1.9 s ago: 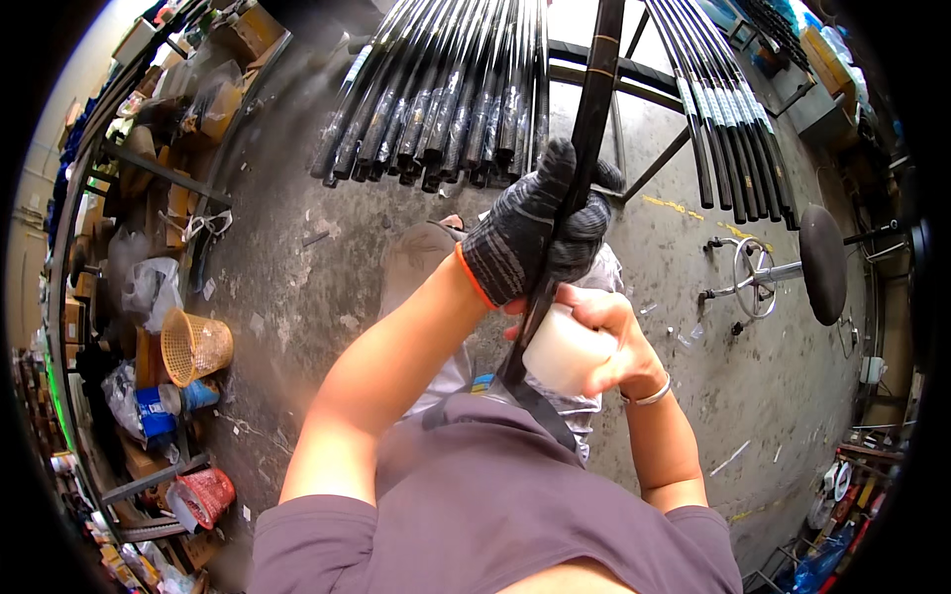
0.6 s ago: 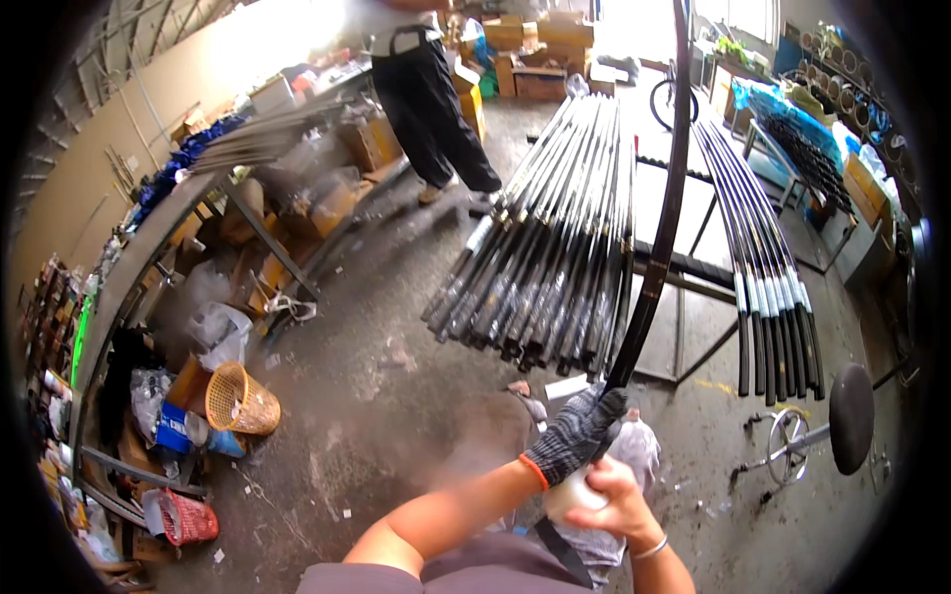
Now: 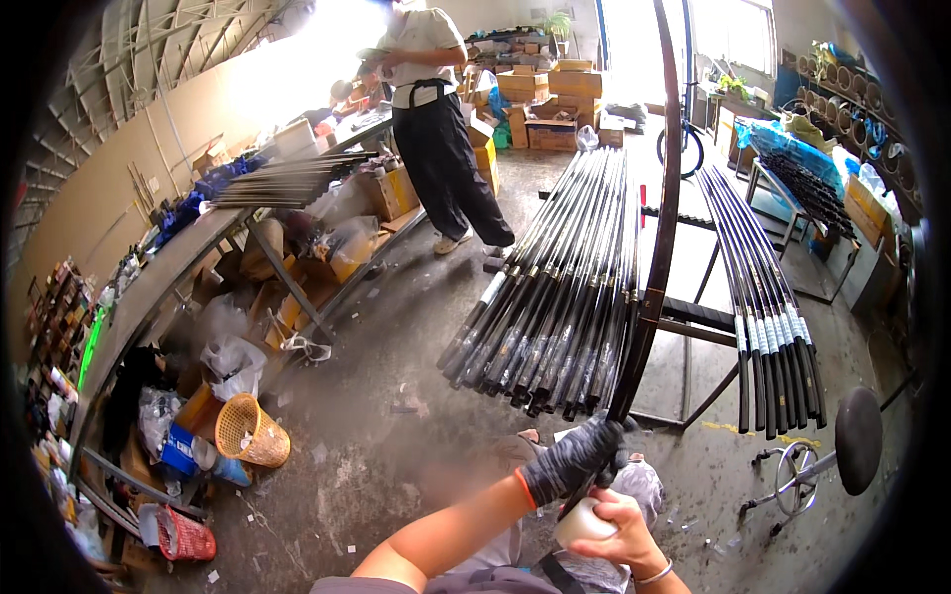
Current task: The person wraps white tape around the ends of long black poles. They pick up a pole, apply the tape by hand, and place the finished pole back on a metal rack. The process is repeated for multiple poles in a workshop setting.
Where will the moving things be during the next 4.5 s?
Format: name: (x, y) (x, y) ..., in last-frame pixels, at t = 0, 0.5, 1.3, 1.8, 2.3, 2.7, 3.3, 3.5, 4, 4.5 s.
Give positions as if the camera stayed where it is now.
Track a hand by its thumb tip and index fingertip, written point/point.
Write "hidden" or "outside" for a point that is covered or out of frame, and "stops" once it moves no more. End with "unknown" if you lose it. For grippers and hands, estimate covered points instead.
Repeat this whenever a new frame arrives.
roll of white tape: (585, 526) (574, 529) (575, 515) (597, 491) (596, 495) (597, 499) (601, 502) (599, 506) (585, 513) (599, 498)
long black pole: (660, 267) (661, 267) (650, 258) (626, 329) (649, 340) (633, 352) (640, 360) (658, 356) (630, 343) (663, 317)
left hand: (619, 447)/(629, 440) (608, 441)/(611, 451) (596, 455)/(597, 444) (621, 371)/(622, 385) (636, 398)/(629, 401) (619, 390)/(618, 408) (633, 398)/(639, 410) (629, 411)/(635, 408) (606, 441)/(609, 446) (623, 421)/(621, 421)
right hand: (566, 546)/(578, 524) (557, 549)/(564, 523) (553, 539)/(565, 521) (581, 510)/(587, 478) (581, 519)/(591, 492) (584, 520)/(593, 499) (584, 533)/(612, 500) (583, 532)/(603, 502) (566, 543)/(596, 519) (577, 524)/(608, 503)

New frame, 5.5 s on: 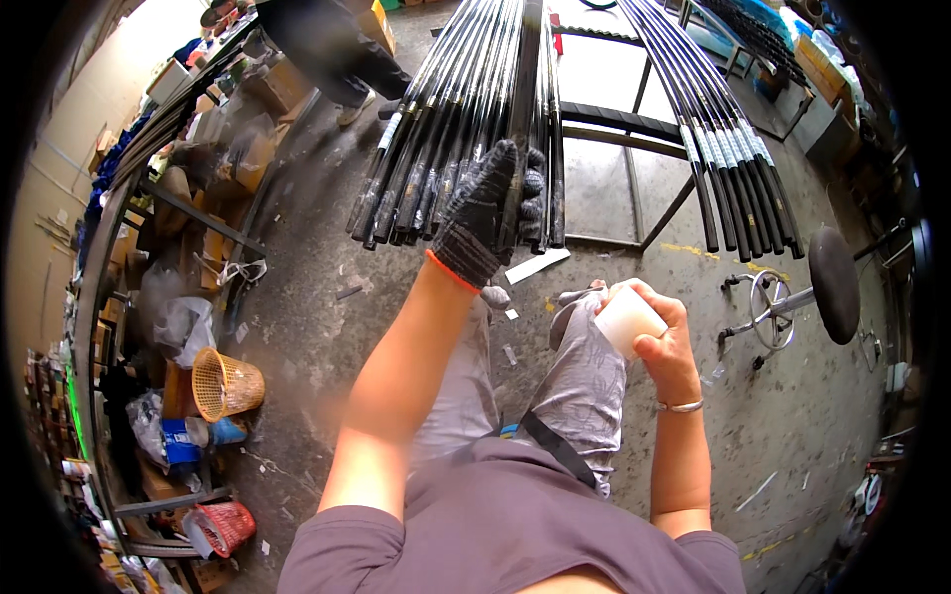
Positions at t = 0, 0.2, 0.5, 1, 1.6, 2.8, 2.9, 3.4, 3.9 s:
roll of white tape: (629, 321) (629, 330) (628, 336) (652, 338) (646, 336) (624, 331) (616, 332) (625, 335) (630, 340)
long black pole: (526, 89) (528, 85) (481, 58) (509, 96) hidden hidden hidden hidden hidden
left hand: (499, 140)/(537, 153) (504, 143)/(532, 155) (488, 129)/(469, 112) (507, 161)/(494, 137) (489, 294)/(510, 280) (337, 261)/(334, 257) (339, 243)/(332, 240) (379, 198)/(369, 200) (387, 202)/(384, 192)
right hand: (641, 343)/(610, 310) (630, 351)/(613, 322) (628, 350)/(617, 327) (650, 348)/(640, 328) (651, 345)/(633, 326) (638, 338)/(615, 324) (627, 337)/(609, 320) (630, 339)/(615, 322) (635, 344)/(623, 329)

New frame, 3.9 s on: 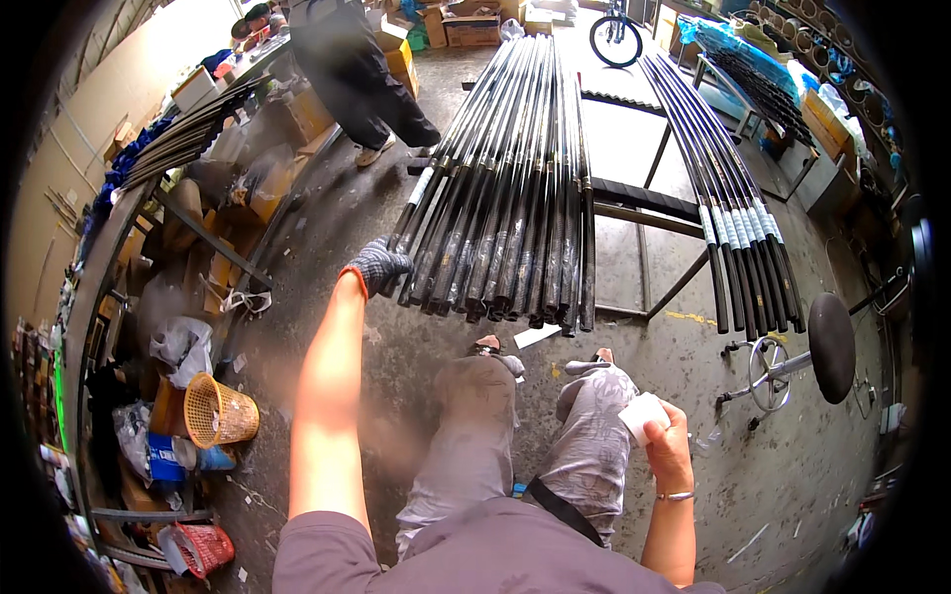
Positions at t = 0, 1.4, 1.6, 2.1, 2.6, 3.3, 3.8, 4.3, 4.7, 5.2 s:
roll of white tape: (642, 417) (660, 422) (660, 422) (659, 422) (666, 426) (657, 505) (689, 489) (718, 471) (740, 457) (693, 458)
black pole with a white label: (421, 186) (523, 159) stops
left hand: (409, 263)/(406, 252) (517, 253)/(489, 206) (520, 254)/(493, 211) (529, 259)/(492, 202) (535, 247)/(510, 188) (519, 455)/(518, 436) (477, 500)/(470, 487) (533, 521)/(520, 512) (600, 432)/(586, 410) (597, 457)/(605, 420)
right hand: (648, 423)/(635, 405) (667, 428)/(653, 412) (667, 427)/(652, 415) (660, 427)/(649, 412) (669, 433)/(656, 416) (678, 500)/(654, 493) (590, 513)/(572, 511) (635, 490)/(621, 492) (752, 460)/(740, 451) (678, 484)/(694, 467)

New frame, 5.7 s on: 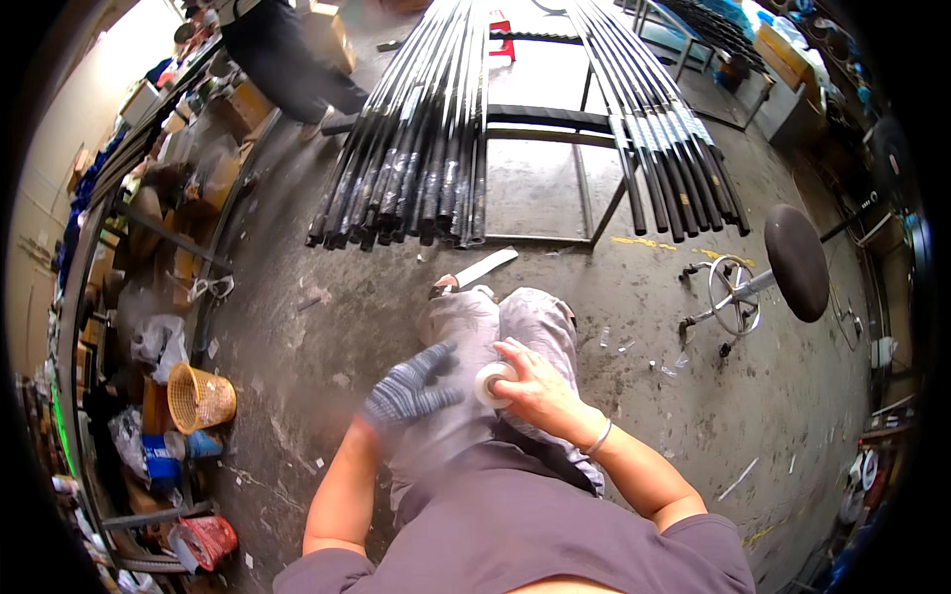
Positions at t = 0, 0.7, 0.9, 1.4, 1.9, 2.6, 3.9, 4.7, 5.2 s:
roll of white tape: (496, 385) (494, 417) stops
black pole with a white label: (410, 105) (410, 105) (410, 105) (418, 99) (427, 102) (430, 112) (485, 95) (544, 120) (524, 119)
bundle of black poles with taped ends: (452, 126) (452, 126) (452, 126) (447, 109) (454, 108) (459, 114) (504, 99) (565, 120) (564, 126)
bundle of black poles with taped ends: (383, 125) (383, 125) (383, 125) (393, 116) (400, 112) (397, 118) (406, 118) stops
left hand: (460, 400)/(449, 346) (300, 196)/(301, 199) (330, 158)/(346, 174) (386, 133)/(400, 121) (388, 134)/(392, 116) (390, 115)/(362, 105) (517, 125)/(482, 80) (566, 137)/(542, 114) (354, 126)/(339, 118)
right hand: (509, 402)/(502, 390) (544, 189)/(540, 188) (501, 133)/(493, 148) (452, 118)/(470, 119) (465, 127)/(474, 126) (483, 125)/(496, 128) (525, 115)/(518, 107) (568, 133)/(609, 123) (577, 144)/(612, 123)

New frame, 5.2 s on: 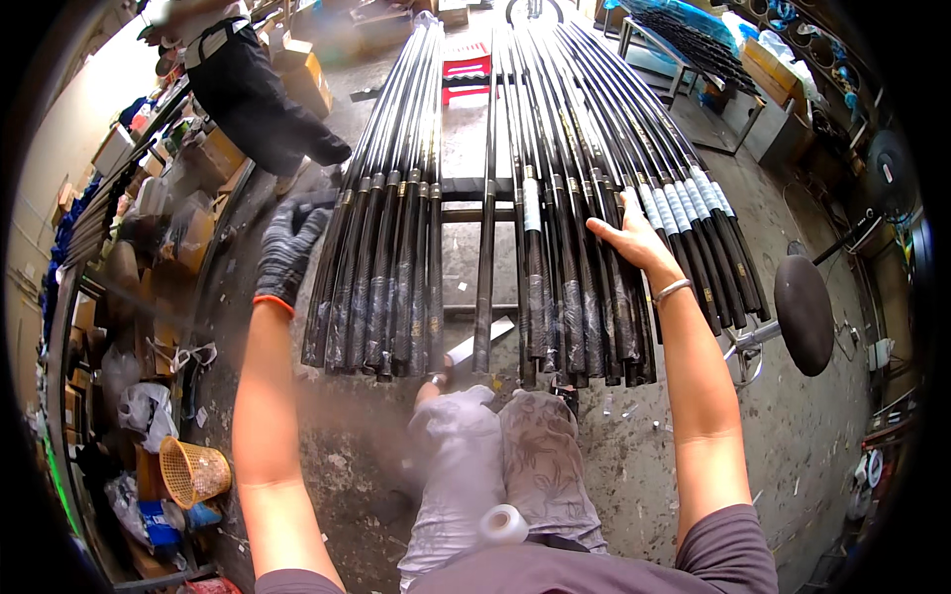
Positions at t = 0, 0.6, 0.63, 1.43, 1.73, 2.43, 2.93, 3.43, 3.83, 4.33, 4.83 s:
bundle of black poles with taped ends: (386, 193) (401, 202) (406, 202) (501, 164) (530, 163) (509, 170) (485, 174) (511, 171) (496, 180) stops
left hand: (327, 213)/(310, 199) (357, 251)/(367, 233) (364, 249)/(375, 228) (480, 223)/(484, 189) (516, 221)/(518, 199) (464, 208)/(432, 200) (455, 239)/(444, 209) (541, 241)/(503, 200) (564, 235)/(534, 183) (696, 243)/(632, 214) (699, 211)/(668, 206)
right hand: (589, 226)/(625, 193) (413, 240)/(459, 226) (406, 239)/(444, 225) (500, 213)/(530, 187) (550, 215)/(587, 188) (581, 234)/(609, 201) (715, 258)/(711, 236) (747, 281)/(741, 262) (783, 261)/(773, 258) (737, 222)/(728, 233) (719, 219)/(702, 214)

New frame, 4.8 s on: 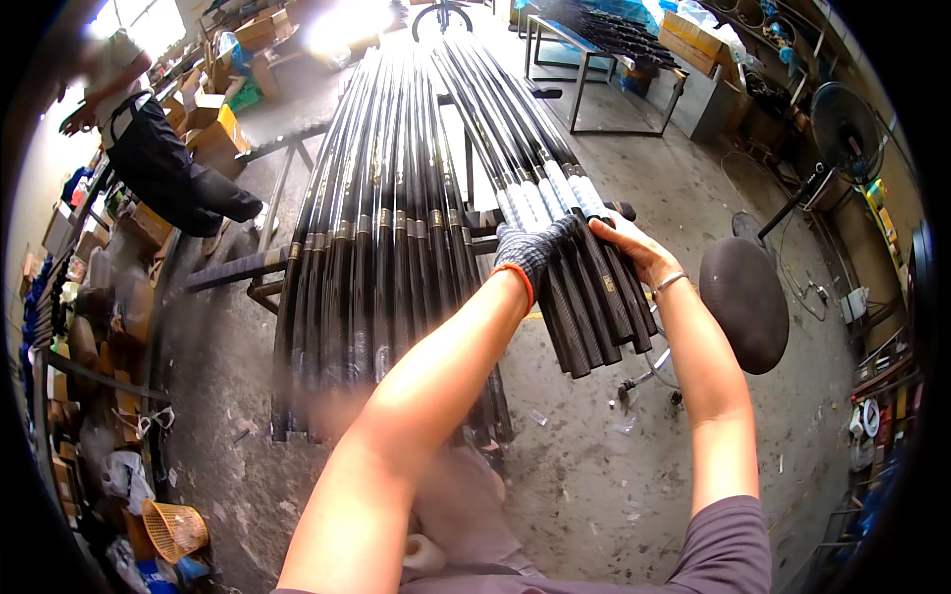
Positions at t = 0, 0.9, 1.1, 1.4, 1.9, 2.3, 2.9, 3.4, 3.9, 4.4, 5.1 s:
bundle of black poles with white labels: (550, 200) (534, 197) (532, 194) (525, 194) (486, 195) (280, 199) (222, 290) (238, 293) (248, 293) (253, 289) (232, 298)
left hand: (569, 220)/(540, 218) (546, 223)/(539, 216) (549, 223)/(546, 223) (544, 228)/(531, 204) (496, 237)/(464, 176) (248, 268)/(286, 240) (192, 337)/(218, 307) (212, 319)/(225, 306) (211, 311)/(203, 295) (210, 299)/(192, 293) (339, 229)/(311, 244)
right hand: (592, 224)/(585, 218) (587, 227)/(568, 211) (583, 227)/(562, 210) (584, 231)/(559, 210) (554, 253)/(544, 210) (303, 265)/(378, 204) (211, 342)/(261, 282) (226, 330)/(258, 289) (300, 296)/(321, 260) (531, 291)/(531, 274) (488, 260)/(505, 257)

